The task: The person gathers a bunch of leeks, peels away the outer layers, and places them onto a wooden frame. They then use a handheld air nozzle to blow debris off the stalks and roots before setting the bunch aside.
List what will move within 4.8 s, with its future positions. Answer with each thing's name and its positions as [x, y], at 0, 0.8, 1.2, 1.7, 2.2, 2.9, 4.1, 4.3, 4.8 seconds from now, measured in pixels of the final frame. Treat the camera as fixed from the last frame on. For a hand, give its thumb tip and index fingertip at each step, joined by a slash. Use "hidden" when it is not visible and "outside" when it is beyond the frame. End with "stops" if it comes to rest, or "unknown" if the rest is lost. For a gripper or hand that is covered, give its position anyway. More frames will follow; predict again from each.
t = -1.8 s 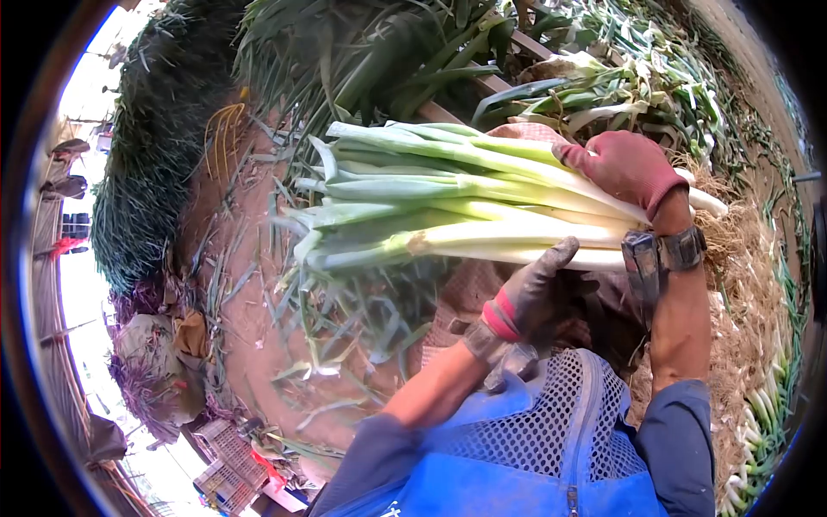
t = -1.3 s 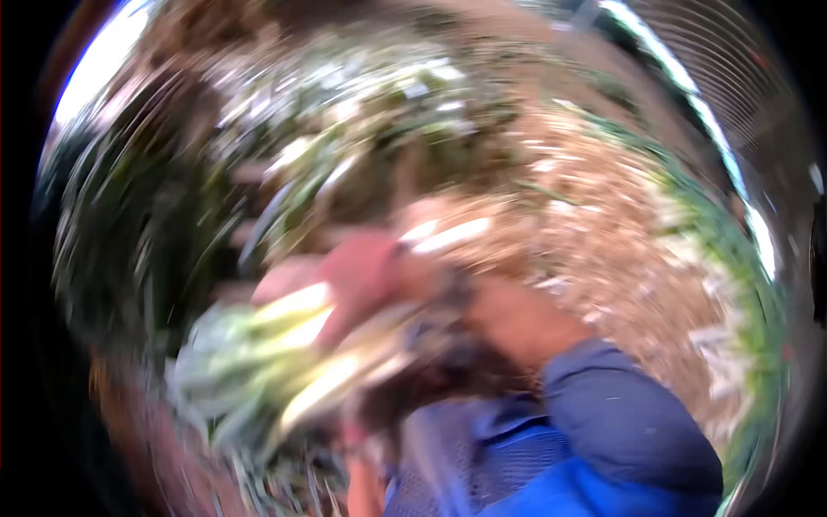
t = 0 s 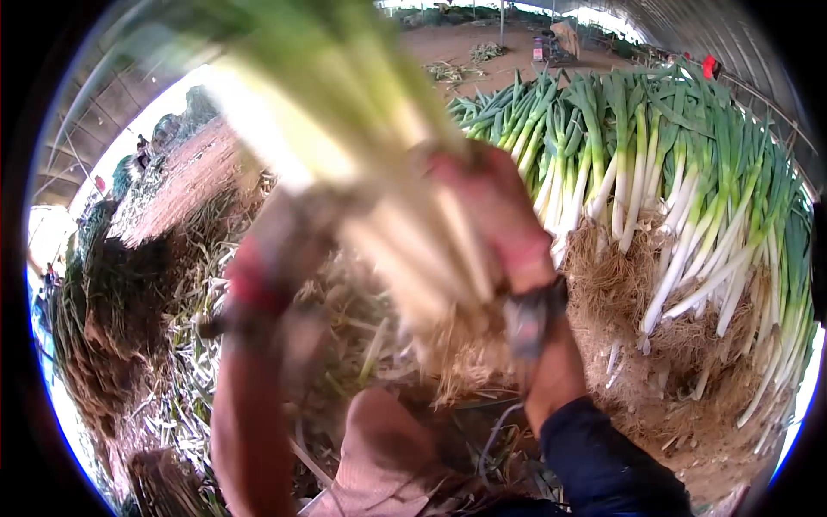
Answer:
bunch of peeled leeks: [355, 162] [462, 156] hidden hidden hidden hidden hidden hidden hidden
handful of leek leaf scraps: hidden hidden hidden [260, 485] [260, 485] [192, 412] [249, 438] [184, 386] hidden
left hand: [333, 234]/[344, 187] outside outside outside outside/[269, 515] [153, 393]/[151, 383] [225, 434]/[222, 433] [140, 371]/[140, 365] [241, 474]/[261, 461]
right hand: [419, 156]/[413, 162] [420, 438]/[430, 433] [449, 454]/[449, 449] [467, 402]/[469, 387] [476, 408]/[476, 413] [474, 400]/[477, 406] [463, 412]/[466, 419] [450, 406]/[451, 413] [339, 485]/[333, 481]

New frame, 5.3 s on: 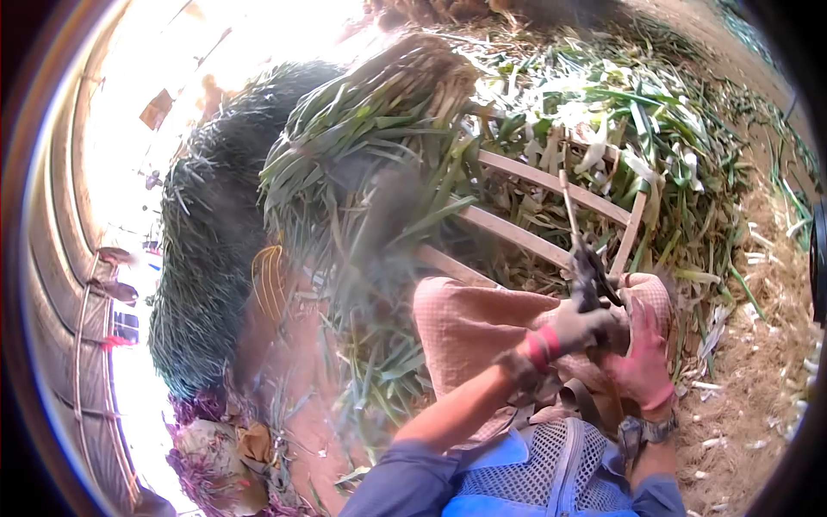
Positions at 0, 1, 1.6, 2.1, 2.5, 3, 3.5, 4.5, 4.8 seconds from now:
handheld air nozzle: [585, 271] [631, 238] [631, 237] [620, 226] [601, 232] [610, 224] [610, 225] [603, 239] [606, 229]
loose bunch of unpeeled leeks: hidden [436, 174] [447, 175] [474, 192] [539, 237] [539, 237] [539, 237] [507, 218] [512, 204]
left hand: [611, 309]/[613, 289] [412, 224]/[376, 202] [389, 209]/[366, 198] [463, 241]/[457, 244] [453, 244]/[436, 235] [382, 208]/[348, 189] [380, 205]/[362, 198] [490, 281]/[467, 286] [426, 170]/[405, 176]
right hand: [591, 354]/[626, 299] [625, 270]/[621, 257] [624, 266]/[623, 256] [618, 269]/[611, 256] [600, 273]/[595, 258] [606, 256]/[604, 250] [605, 259]/[605, 252] [610, 279]/[601, 261] [609, 273]/[601, 253]

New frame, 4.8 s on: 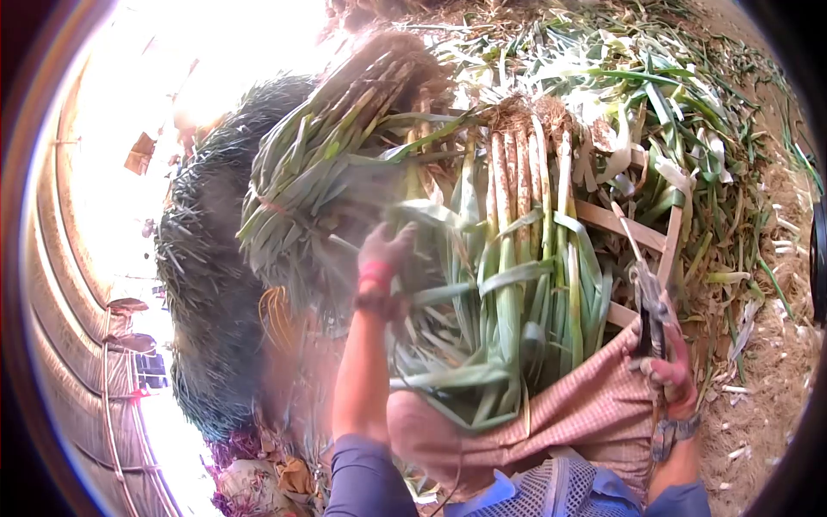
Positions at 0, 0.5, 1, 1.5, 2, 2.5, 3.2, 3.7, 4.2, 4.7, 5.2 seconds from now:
handheld air nozzle: [649, 295] [650, 287] [644, 294] [653, 290] [636, 291] [640, 326] [672, 352] [657, 360] [663, 365] [649, 315] [650, 229]
loose bunch of unpeeled leeks: [523, 252] [523, 252] [523, 252] [523, 252] [581, 244] [564, 257] stops
small bunch of thick leeks: [420, 181] [425, 160] [479, 210] [528, 221] stops
thin leek: hidden hidden hidden hidden hidden hidden hidden [659, 271] [659, 271] [659, 271] [643, 230]
left hand: [417, 224]/[393, 227] [433, 204]/[426, 199] [488, 258]/[473, 226] [435, 182]/[413, 174] [537, 212]/[533, 222] [577, 344]/[567, 286] [576, 317]/[566, 295] [636, 337]/[626, 337] [621, 323]/[607, 315] [622, 293]/[608, 284] [620, 284]/[609, 281]
right hand: [649, 359]/[640, 321] [648, 343]/[647, 307] [642, 351]/[640, 310] [645, 345]/[649, 313] [635, 352]/[634, 310] [638, 368]/[635, 347] [670, 393]/[696, 342] [662, 401]/[678, 348] [657, 413]/[672, 361] [655, 360]/[661, 309] [662, 273]/[662, 224]

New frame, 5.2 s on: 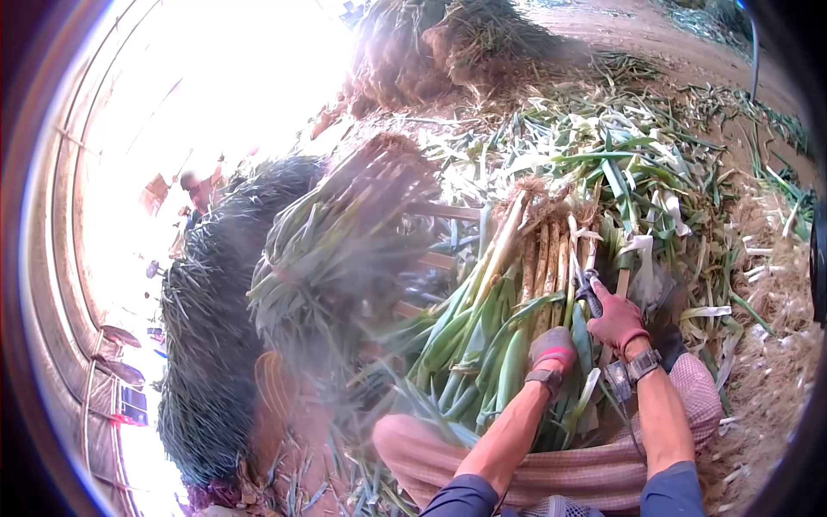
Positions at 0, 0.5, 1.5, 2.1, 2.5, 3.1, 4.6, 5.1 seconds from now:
handheld air nozzle: [585, 290] [601, 385] [611, 377] [617, 385] [591, 405] [595, 381] [627, 396] [610, 406]
thin leek: [572, 291] [582, 339] [582, 318] [585, 326] [583, 329] [582, 327] [616, 369] [649, 397]
left hand: [569, 340]/[561, 340] [581, 380]/[568, 382] [588, 414]/[577, 410] [592, 405]/[586, 404] [572, 379]/[566, 379] [573, 358]/[566, 354] [601, 406]/[588, 399] [604, 427]/[594, 424]
right hand: [598, 323]/[598, 284] [607, 424]/[617, 377] [612, 412]/[622, 365] [616, 424]/[627, 381] [602, 441]/[607, 397] [600, 423]/[608, 380] [629, 431]/[640, 385] [621, 438]/[626, 393]

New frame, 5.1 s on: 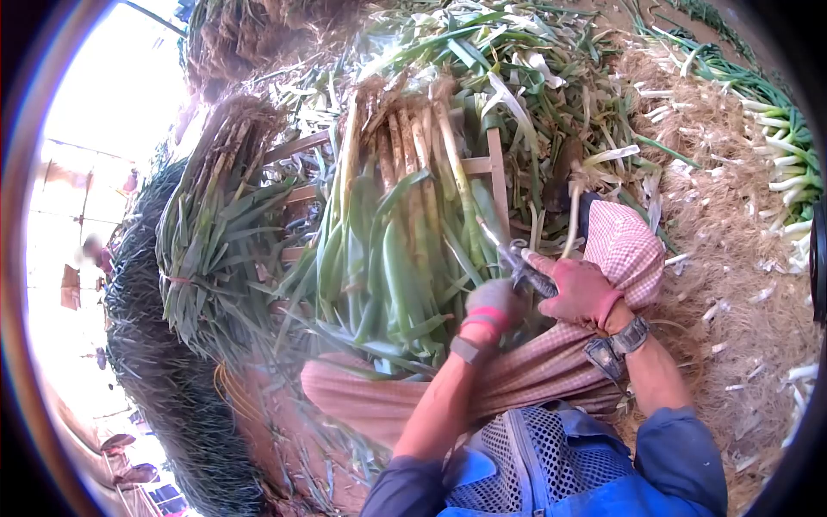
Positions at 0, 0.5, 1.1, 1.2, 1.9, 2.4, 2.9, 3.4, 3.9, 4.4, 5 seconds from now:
handheld air nozzle: [519, 266] [490, 209] [472, 166] [489, 198] [504, 267] [461, 277] [434, 184] [450, 208] [515, 290] [537, 262] [496, 272]
single leek: [467, 207] [457, 185] [452, 175] [454, 180] [532, 230] stops
single leek: hidden hidden hidden hidden [432, 222] [413, 218] [413, 205] [419, 209] [472, 221] [489, 206] [533, 236]
left hand: [528, 294]/[517, 293] [483, 231]/[459, 214] [483, 230]/[465, 225] [487, 237]/[469, 234] [507, 282]/[499, 279] [420, 255]/[414, 248] [435, 249]/[411, 248] [430, 250]/[417, 250] [471, 278]/[451, 272] [498, 240]/[476, 237] [448, 279]/[445, 273]
right hand: [548, 298]/[533, 248] [523, 238]/[507, 196] [498, 193]/[484, 156] [514, 221]/[500, 181] [535, 305]/[522, 248] [497, 315]/[478, 264] [459, 214]/[446, 171] [475, 237]/[461, 192] [550, 332]/[533, 273] [560, 310]/[553, 247] [527, 318]/[511, 263]

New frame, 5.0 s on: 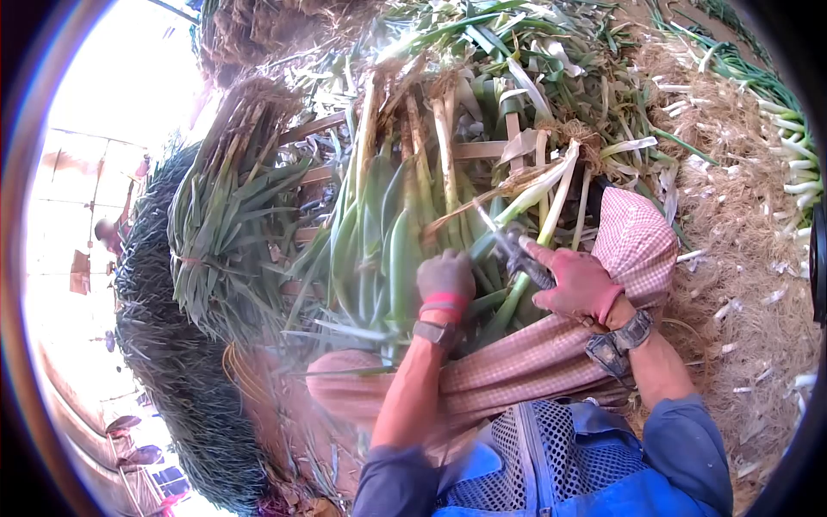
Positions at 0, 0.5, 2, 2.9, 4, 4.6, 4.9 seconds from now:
handheld air nozzle: [513, 253] [491, 250] [493, 197] [480, 247] [504, 250] [479, 225] [460, 180]
single leek: [451, 194] [448, 192] [461, 199] [555, 227] stops
single leek: hidden hidden [423, 181] [423, 181] [436, 193] [439, 202] [435, 190]
left hand: [464, 261]/[460, 254] [452, 253]/[447, 255] [474, 244]/[458, 245] [418, 220]/[401, 215] [443, 226]/[435, 226] [432, 224]/[430, 226] [433, 223]/[425, 210]
right hand: [543, 301]/[528, 245] [520, 285]/[504, 237] [521, 230]/[510, 184] [511, 288]/[496, 233] [528, 299]/[520, 240] [503, 262]/[493, 213] [483, 211]/[473, 167]

